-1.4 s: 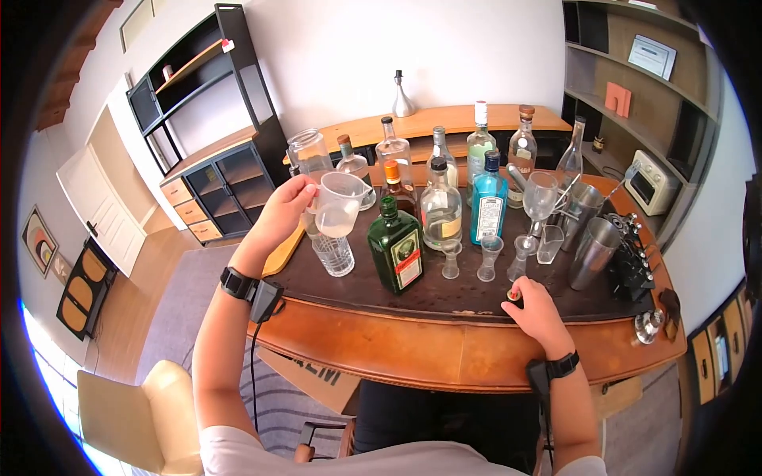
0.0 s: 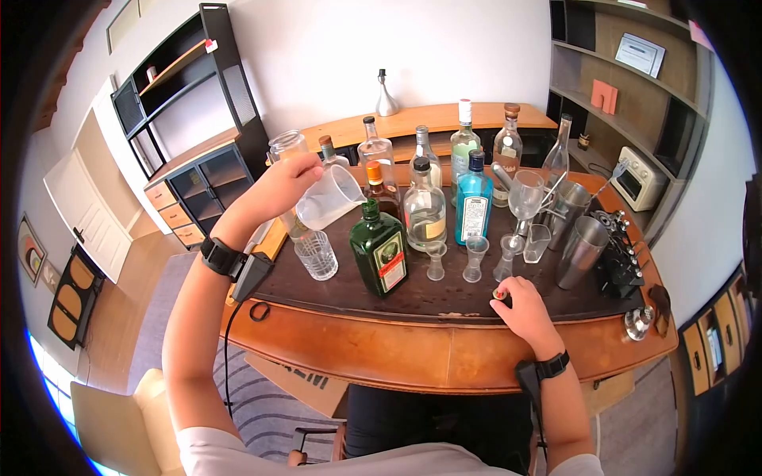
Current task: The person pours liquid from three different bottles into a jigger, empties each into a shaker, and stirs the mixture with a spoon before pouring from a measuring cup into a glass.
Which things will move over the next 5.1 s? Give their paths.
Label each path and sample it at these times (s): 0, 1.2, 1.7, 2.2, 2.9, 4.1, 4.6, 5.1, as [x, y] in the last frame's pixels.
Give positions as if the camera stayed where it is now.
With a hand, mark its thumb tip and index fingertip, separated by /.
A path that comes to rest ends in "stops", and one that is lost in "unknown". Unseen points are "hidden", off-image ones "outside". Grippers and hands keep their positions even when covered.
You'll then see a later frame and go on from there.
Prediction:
left hand: [320, 172]/[314, 180] [322, 167]/[314, 174] [321, 166]/[315, 172] [324, 164]/[316, 169] [325, 163]/[318, 168] [333, 160]/[324, 166] [336, 157]/[327, 164] [343, 157]/[336, 162]

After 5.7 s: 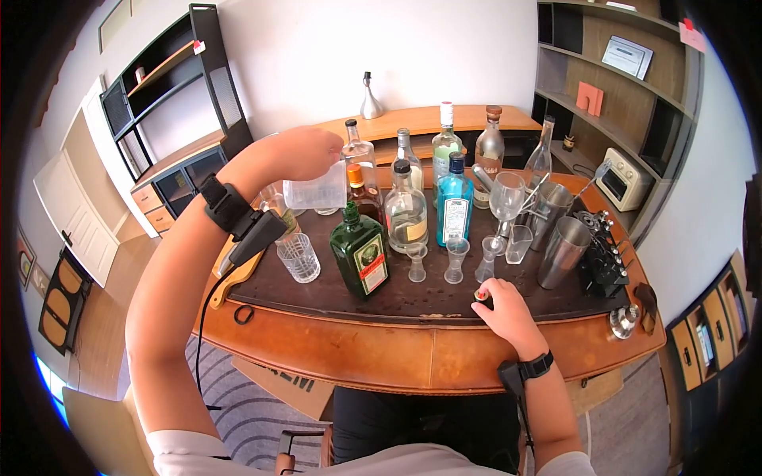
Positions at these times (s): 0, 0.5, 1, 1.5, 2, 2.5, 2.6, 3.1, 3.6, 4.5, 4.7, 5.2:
clear plastic measuring cup: [314, 190] [342, 199] [313, 189] [259, 246] [271, 256] stops
small bottle cap: [483, 297] [483, 298] [482, 296] [482, 297] [482, 297] [482, 294] [482, 292] [376, 219] [344, 214] stops
left hand: [333, 153]/[326, 160] [361, 166]/[353, 164] [305, 159]/[301, 167] [238, 247]/[243, 257] [251, 261]/[251, 263] [363, 255]/[330, 225] [370, 256]/[339, 229] [367, 260]/[347, 238] stops

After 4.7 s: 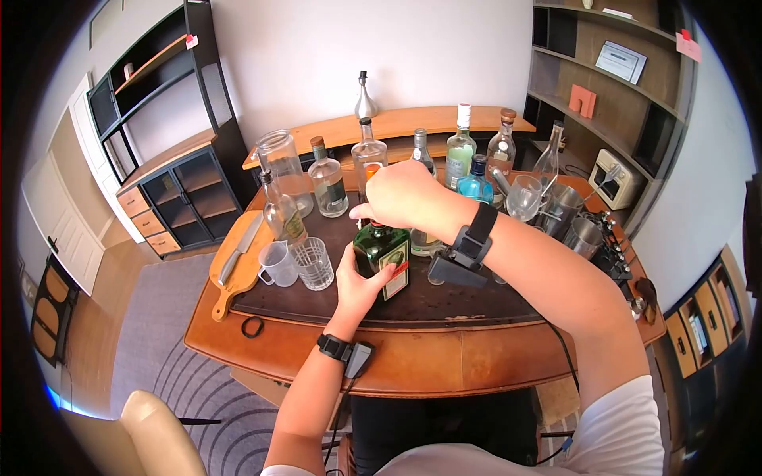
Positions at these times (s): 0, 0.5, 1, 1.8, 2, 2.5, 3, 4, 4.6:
green Jägermeister bottle: [382, 253] [383, 254] [381, 254] [381, 254] [381, 254] [379, 254] [378, 256] [379, 259] [349, 167]
small bottle cap: [375, 214] [374, 213] hidden hidden hidden hidden hidden [366, 210] [330, 92]
left hand: [393, 265]/[371, 242] [393, 265]/[371, 241] [391, 266]/[369, 242] [387, 263]/[361, 242] [386, 264]/[359, 242] [387, 264]/[358, 243] [383, 263]/[355, 237] [344, 255]/[338, 259] [334, 255]/[329, 260]
right hand: [367, 221]/[378, 202] [371, 224]/[382, 210] [365, 218]/[372, 204] [360, 218]/[372, 210] [357, 219]/[372, 210] [356, 220]/[372, 211] [358, 223]/[372, 212] [358, 224]/[372, 210] [321, 108]/[343, 107]

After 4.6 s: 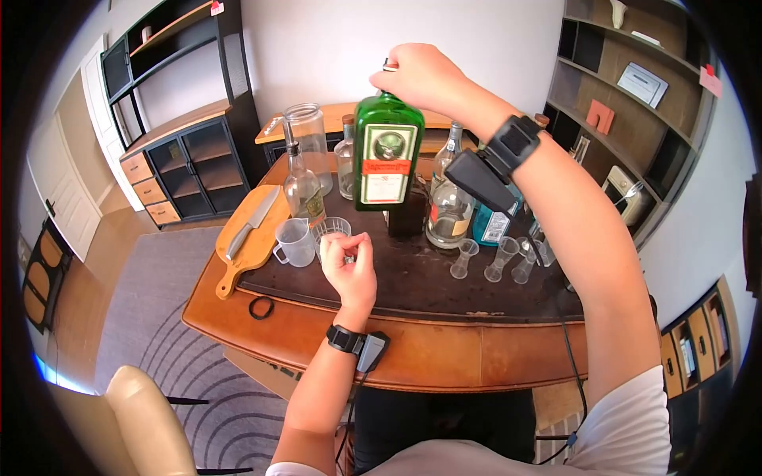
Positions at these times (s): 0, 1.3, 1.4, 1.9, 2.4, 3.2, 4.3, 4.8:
green Jägermeister bottle: [387, 149] [349, 197] stops
small bottle cap: [389, 67] [352, 143] stops
steel shaker tin: [602, 251] [602, 251] [602, 251] [602, 251] [594, 264] [574, 267] stops
left hand: [366, 238]/[361, 242] [384, 251]/[388, 254] [384, 254]/[390, 257] [391, 255]/[389, 257] [400, 253]/[395, 254] [410, 256]/[410, 252] [414, 256]/[403, 262] [363, 220]/[354, 231]
right hand: [378, 82]/[397, 84] [347, 161]/[359, 153] [370, 183]/[382, 170] [592, 275]/[610, 266] [571, 277]/[597, 257] [505, 293]/[512, 294] [511, 287]/[530, 294] [510, 291]/[528, 298]

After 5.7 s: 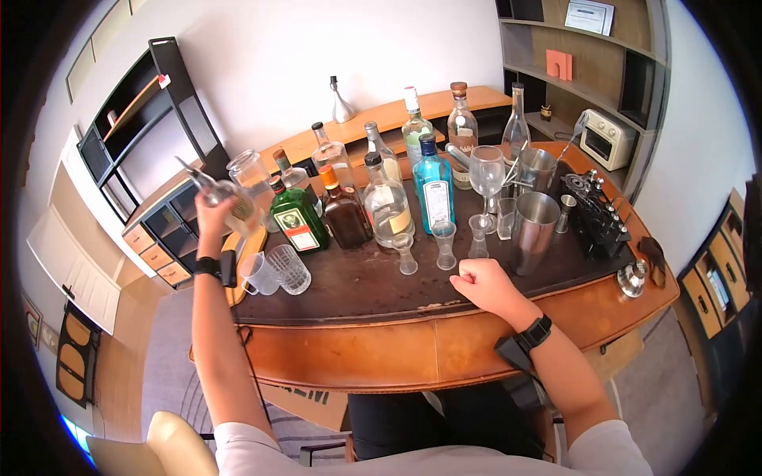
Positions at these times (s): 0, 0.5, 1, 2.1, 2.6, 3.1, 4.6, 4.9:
clear bottle with pour spout: [230, 207] [187, 240] [275, 347] [293, 309] [283, 300] [277, 293] [308, 315] [317, 314]
clear plastic jigger: [479, 236] [479, 236] [480, 241] [422, 306] [423, 303] [423, 303] [426, 298] [438, 284]
left hand: [233, 199]/[210, 188] [168, 242]/[151, 217] [296, 360]/[243, 318] [300, 319]/[309, 291] [295, 310]/[318, 286] [295, 302]/[324, 281] [319, 323]/[322, 292] [329, 323]/[315, 290]
right hand: [453, 280]/[476, 281] [453, 279]/[464, 276] [470, 271]/[472, 256] [428, 320]/[417, 316] [430, 320]/[420, 316] [431, 322]/[420, 316] [432, 317]/[420, 310] [445, 299]/[431, 293]

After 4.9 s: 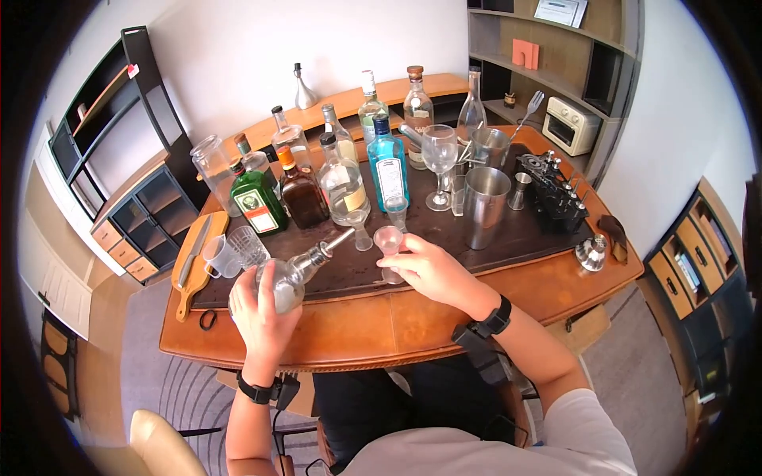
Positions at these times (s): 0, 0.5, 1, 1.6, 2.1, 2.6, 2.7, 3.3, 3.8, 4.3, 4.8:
clear bottle with pour spout: [274, 287] [272, 288] [270, 289] [259, 289] [155, 231] [212, 206] [217, 208] stops
clear plastic jigger: [389, 253] [447, 195] [487, 162] [427, 230] [429, 217] stops
left hand: [286, 297]/[271, 262] [280, 304]/[255, 265] [277, 305]/[251, 266] [277, 308]/[237, 266] [154, 226]/[131, 211] [214, 204]/[196, 185] [221, 205]/[203, 188] [232, 212]/[214, 194] [287, 191]/[266, 176] [317, 192]/[278, 175] [316, 203]/[275, 187]
right hand: [397, 269]/[383, 263] [460, 193]/[454, 171] [508, 168]/[493, 156] [417, 248]/[415, 226] [419, 251]/[418, 222] [422, 259]/[418, 233] [422, 259]/[417, 233] [423, 258]/[418, 233] [423, 257]/[418, 234] [424, 256]/[417, 234] [424, 252]/[417, 224]

